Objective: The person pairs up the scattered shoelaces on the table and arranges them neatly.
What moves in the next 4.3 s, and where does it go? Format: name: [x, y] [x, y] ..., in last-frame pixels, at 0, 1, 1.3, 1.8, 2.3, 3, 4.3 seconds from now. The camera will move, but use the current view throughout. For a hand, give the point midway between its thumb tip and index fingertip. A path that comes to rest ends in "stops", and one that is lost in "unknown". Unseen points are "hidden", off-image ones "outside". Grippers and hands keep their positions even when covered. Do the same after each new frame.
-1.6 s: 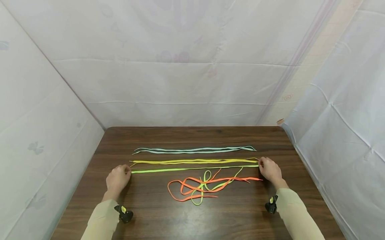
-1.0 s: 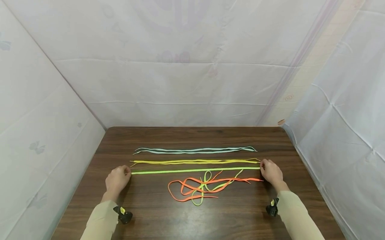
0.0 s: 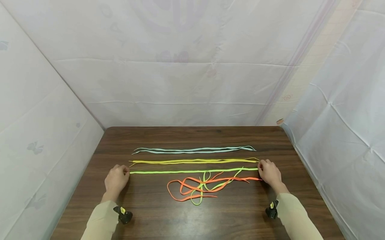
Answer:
left hand: [122, 175] [130, 174] [140, 174] [154, 175] [162, 179] [177, 182] [207, 189]
right hand: [256, 168] [240, 171] [233, 174] [232, 175] [235, 176] [234, 174] [232, 171]

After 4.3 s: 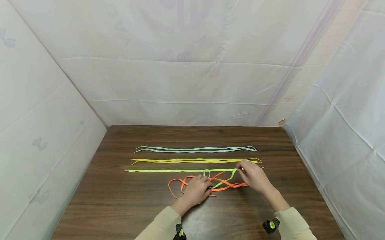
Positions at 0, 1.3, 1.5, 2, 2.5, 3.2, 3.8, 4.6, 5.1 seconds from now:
neon green shoelace: [205, 175] [192, 188] [186, 186] [179, 187] [175, 186] [191, 185] [177, 183] [177, 184] [196, 186]
orange shoelace: [182, 187] [190, 192] [186, 193] [179, 188] [178, 189] [187, 192] [179, 186] [178, 186] [175, 178]
orange shoelace: [178, 179] [168, 181] [170, 183] [174, 189] [172, 190] [165, 186] stops
left hand: [207, 188] [187, 191] [181, 189] [172, 189] [167, 188] [186, 183] [203, 188] [198, 190] [191, 189]

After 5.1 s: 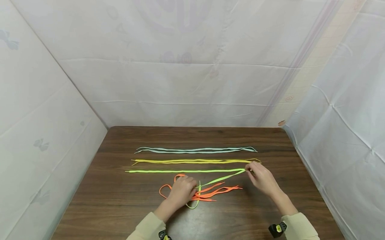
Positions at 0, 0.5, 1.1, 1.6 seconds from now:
neon green shoelace: [197, 186] [187, 183] [183, 180] [186, 179]
orange shoelace: [176, 179] [182, 195] [172, 191] [167, 190]
left hand: [191, 189] [181, 185] [170, 184] [163, 184]
right hand: [241, 172] [246, 172] [249, 174] [252, 173]

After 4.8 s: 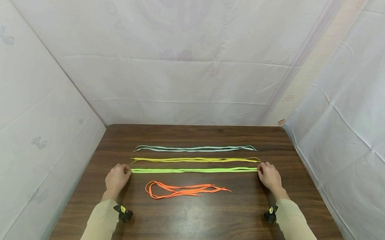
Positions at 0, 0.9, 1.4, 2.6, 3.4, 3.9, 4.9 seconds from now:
orange shoelace: [150, 189] [150, 189] [150, 189] [150, 189] [159, 185] [167, 187] [154, 189]
left hand: [123, 172] [130, 175] [138, 178] [146, 179] [152, 180] [161, 182] [179, 187]
right hand: [255, 171] [246, 169] [230, 172] [203, 185] [205, 185] [204, 185] [206, 175]

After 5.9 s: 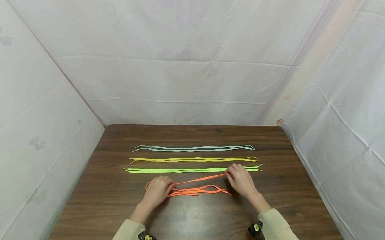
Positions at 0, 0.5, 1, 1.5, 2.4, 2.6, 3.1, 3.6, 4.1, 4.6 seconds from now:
orange shoelace: [174, 184] [174, 184] [182, 183] [188, 182] [193, 178] stops
left hand: [169, 186] [161, 187] [155, 188] [148, 189] [132, 183] [128, 181] [123, 180] [121, 182] stops
right hand: [222, 175] [233, 176] [241, 176] [249, 177] [256, 177] [257, 177] [257, 178] stops

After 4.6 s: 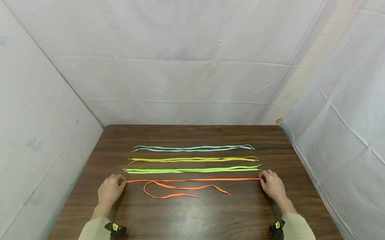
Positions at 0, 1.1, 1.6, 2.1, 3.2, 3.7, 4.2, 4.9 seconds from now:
orange shoelace: [157, 183] [157, 183] [157, 183] [157, 183] [155, 184] [155, 183] [156, 183] [172, 188]
left hand: [119, 183] [129, 181] [148, 182] [166, 186] [193, 200] [192, 201] [189, 201] [167, 187]
right hand: [257, 180] [242, 178] [226, 183] [217, 190] [218, 188] [217, 188] [218, 188] [220, 186]

